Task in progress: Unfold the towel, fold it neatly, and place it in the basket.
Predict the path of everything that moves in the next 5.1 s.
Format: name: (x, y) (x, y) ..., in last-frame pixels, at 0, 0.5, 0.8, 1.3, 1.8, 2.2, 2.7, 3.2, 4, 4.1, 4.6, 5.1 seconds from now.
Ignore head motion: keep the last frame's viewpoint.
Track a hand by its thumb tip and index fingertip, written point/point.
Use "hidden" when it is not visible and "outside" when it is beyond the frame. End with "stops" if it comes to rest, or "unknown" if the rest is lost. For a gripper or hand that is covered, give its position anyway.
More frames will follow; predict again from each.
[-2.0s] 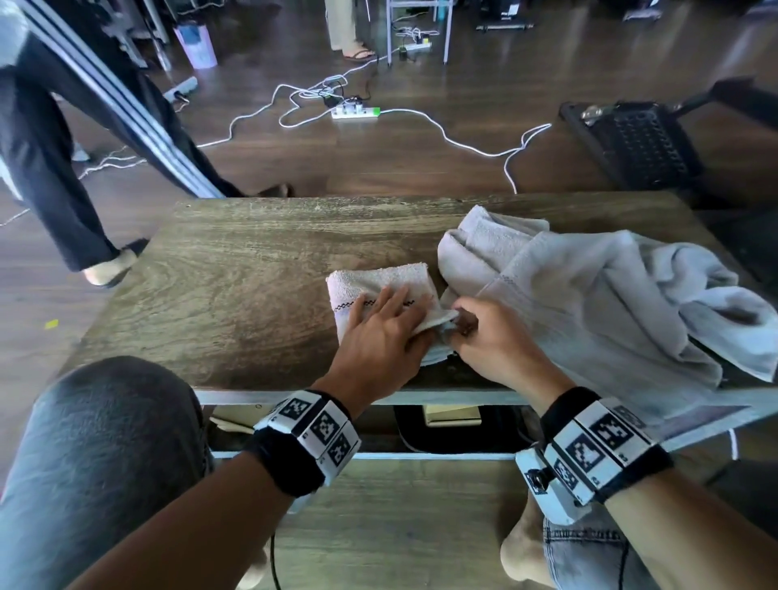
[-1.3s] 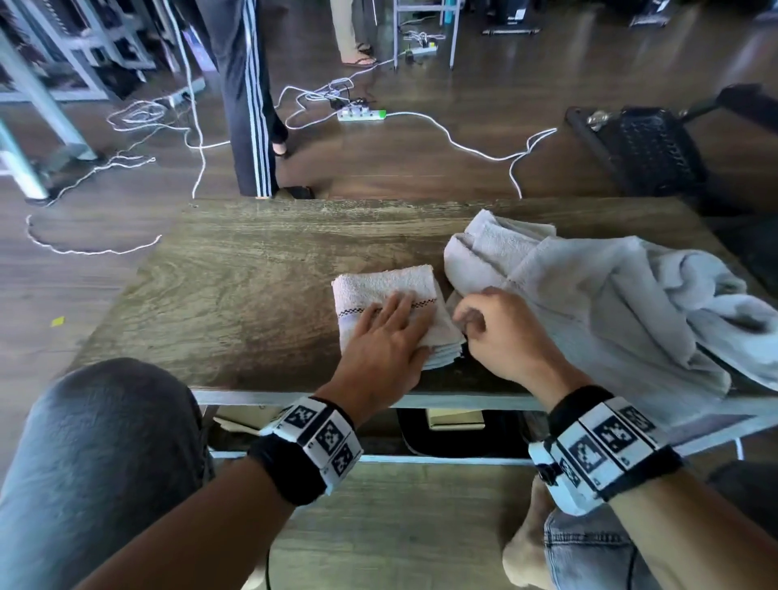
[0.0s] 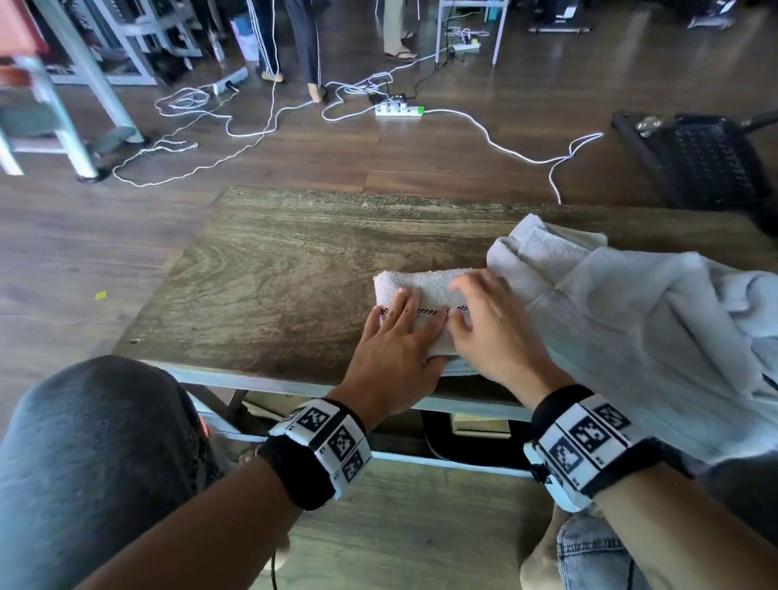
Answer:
white towel with checkered stripe: (432, 316) (429, 319) (427, 320) (425, 322) (419, 333) (407, 328) (275, 329) outside outside outside outside outside
left hand: (445, 353)/(444, 307) (421, 311)/(411, 279) (425, 315)/(415, 279) (410, 316)/(404, 280) (398, 321)/(379, 331) (399, 298)/(379, 294) (215, 261)/(220, 258) outside outside outside outside outside
right hand: (455, 313)/(455, 293) (443, 304)/(444, 270) (419, 306)/(428, 276) (434, 308)/(455, 273) (437, 324)/(454, 300) (441, 308)/(458, 301) (338, 258)/(365, 258) outside/(39, 286) outside outside/(11, 511) (93, 573)/(91, 574) (100, 586)/(106, 585)

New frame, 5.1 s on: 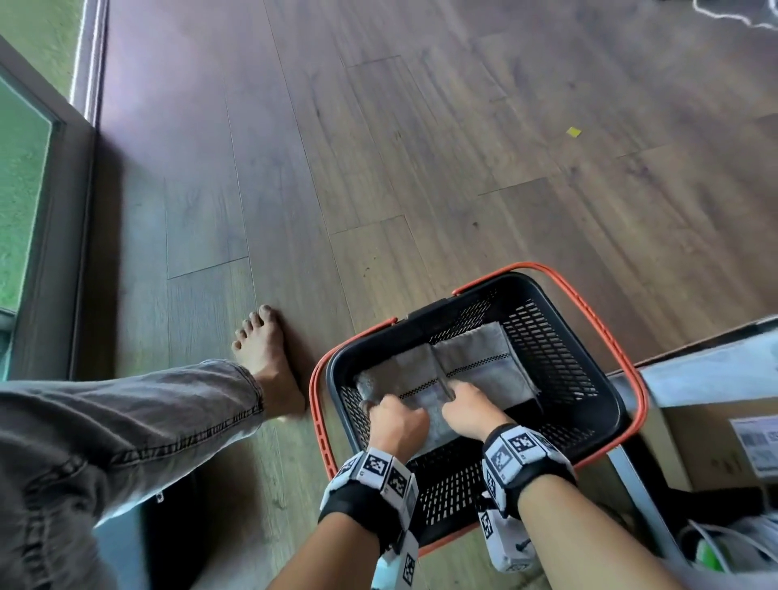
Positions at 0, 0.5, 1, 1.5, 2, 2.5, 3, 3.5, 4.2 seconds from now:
white towel with checkered stripe: (413, 392) (430, 438) (430, 438) hidden hidden hidden hidden hidden hidden
left hand: (412, 410)/(398, 413) (468, 413)/(460, 435) outside unknown
right hand: (448, 404)/(439, 397) (524, 354)/(531, 328) outside unknown

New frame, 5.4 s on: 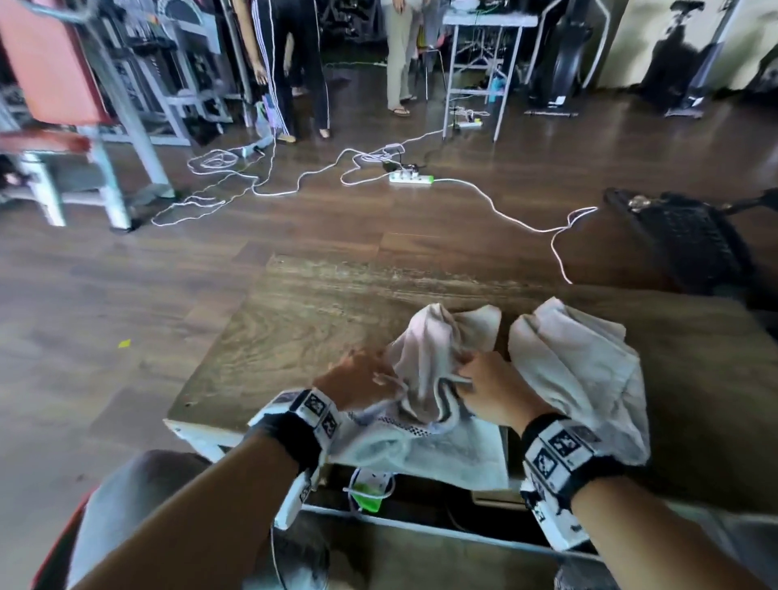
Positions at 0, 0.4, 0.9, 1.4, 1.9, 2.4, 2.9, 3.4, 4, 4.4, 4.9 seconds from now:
white towel with checkered stripe: (425, 395) (414, 244) (417, 214) (412, 272) (406, 416) (400, 441) (403, 345) (404, 358) (402, 348) (403, 345) (411, 334)
left hand: (399, 385)/(394, 394) (378, 226)/(367, 239) (345, 180)/(349, 184) (330, 267)/(322, 279) (288, 377)/(278, 392) (290, 358)/(286, 373) (339, 267)/(335, 272) (349, 296)/(344, 292) (348, 279)/(340, 275) (333, 272)/(315, 271) (293, 212)/(286, 218)
right hand: (455, 383)/(458, 395) (478, 235)/(470, 244) (495, 195)/(503, 212) (494, 291)/(520, 304) (520, 394)/(530, 409) (511, 368)/(526, 378) (479, 277)/(487, 286) (467, 296)/(466, 295) (465, 296)/(468, 290) (503, 279)/(502, 280) (544, 216)/(542, 224)

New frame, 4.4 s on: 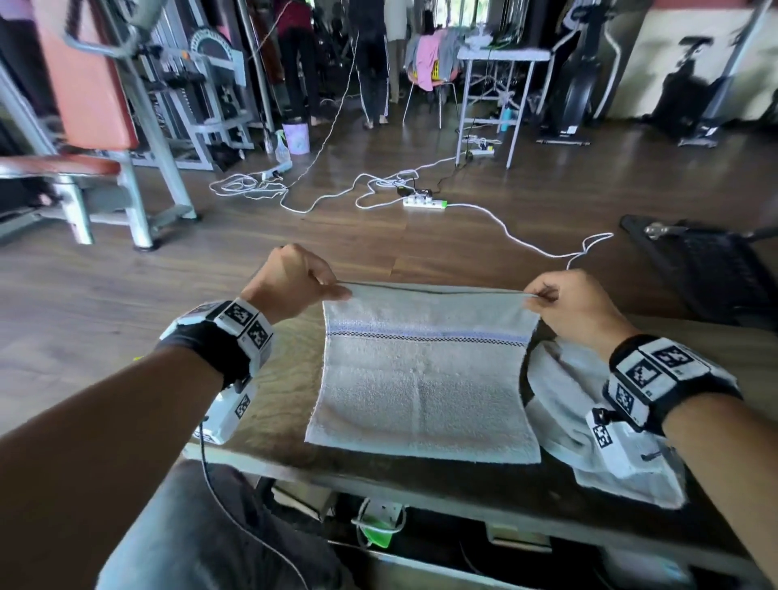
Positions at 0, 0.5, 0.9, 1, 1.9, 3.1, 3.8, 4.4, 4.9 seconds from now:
white towel with checkered stripe: (423, 371) (433, 349) (422, 259) (414, 269) (405, 431) (406, 369) (407, 419) stops
left hand: (351, 294)/(332, 292) (315, 233)/(308, 239) (284, 156)/(289, 152) (277, 185)/(277, 191) (302, 385)/(302, 385) (320, 335)/(315, 327) (348, 473)/(350, 453) (404, 410)/(406, 380) (401, 416)/(387, 373)
right hand: (525, 304)/(524, 305) (571, 241)/(569, 249) (579, 167)/(565, 167) (569, 197)/(559, 197) (503, 384)/(503, 394) (503, 336)/(500, 326) (492, 456)/(494, 460) (413, 411)/(410, 375) (423, 413)/(435, 373)

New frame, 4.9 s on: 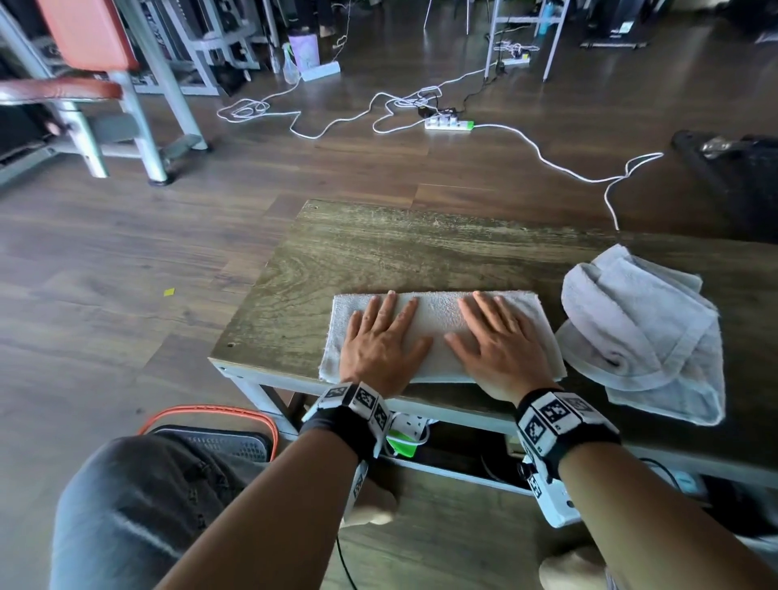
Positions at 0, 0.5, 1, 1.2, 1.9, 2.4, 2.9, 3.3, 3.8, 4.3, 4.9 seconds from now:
white towel with checkered stripe: (438, 336) (438, 337) (443, 339) (449, 353) (452, 361) (461, 353) (461, 398) (481, 395) (483, 383) (466, 371) (468, 361)
left hand: (429, 336)/(413, 295) (401, 332)/(375, 296) (406, 347)/(362, 325) (398, 356)/(388, 357) (383, 419)/(401, 353) (394, 400)/(414, 376) (414, 348)/(401, 371) (444, 348)/(434, 351) (478, 360)/(462, 344) (479, 437)/(492, 357) (483, 391)/(481, 343)
right hand: (451, 333)/(463, 295) (485, 332)/(503, 298) (466, 357)/(480, 371) (496, 371)/(489, 338) (499, 455)/(480, 391) (499, 419)/(490, 401) (504, 383)/(499, 405) (524, 387)/(510, 390) (520, 397)/(524, 373) (532, 387)/(530, 390) (490, 403)/(483, 369)

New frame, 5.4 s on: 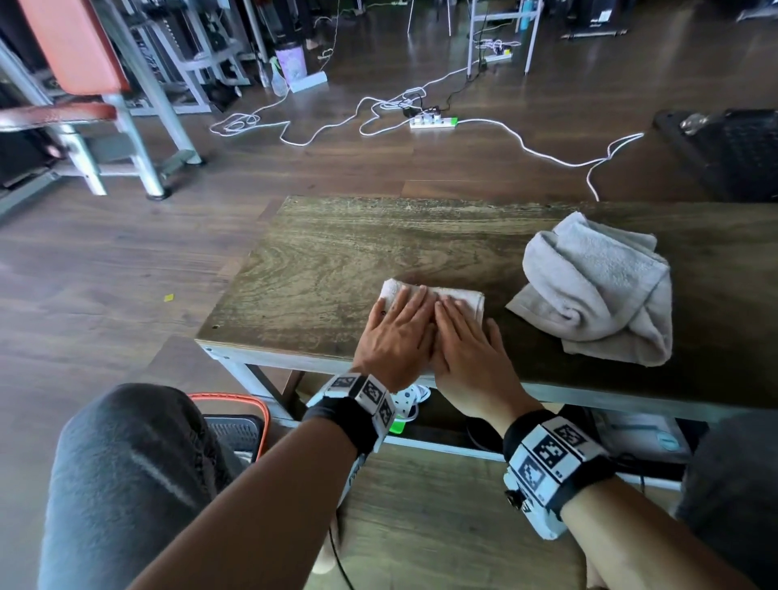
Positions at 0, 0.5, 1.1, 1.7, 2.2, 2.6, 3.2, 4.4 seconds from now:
white towel with checkered stripe: (434, 322) (431, 330) (418, 342) (357, 328) (64, 349) outside (178, 515) (141, 505)
left hand: (434, 323)/(435, 291) (419, 314)/(423, 285) (400, 339)/(368, 332) (327, 318)/(322, 303) outside outside (148, 542)/(145, 542) (114, 485)/(119, 488)
right hand: (435, 340)/(437, 302) (444, 336)/(447, 302) (452, 344)/(453, 308) (384, 300)/(413, 263) (155, 300)/(179, 257) (52, 380)/(50, 331) (193, 474)/(178, 476) (131, 436)/(129, 448)

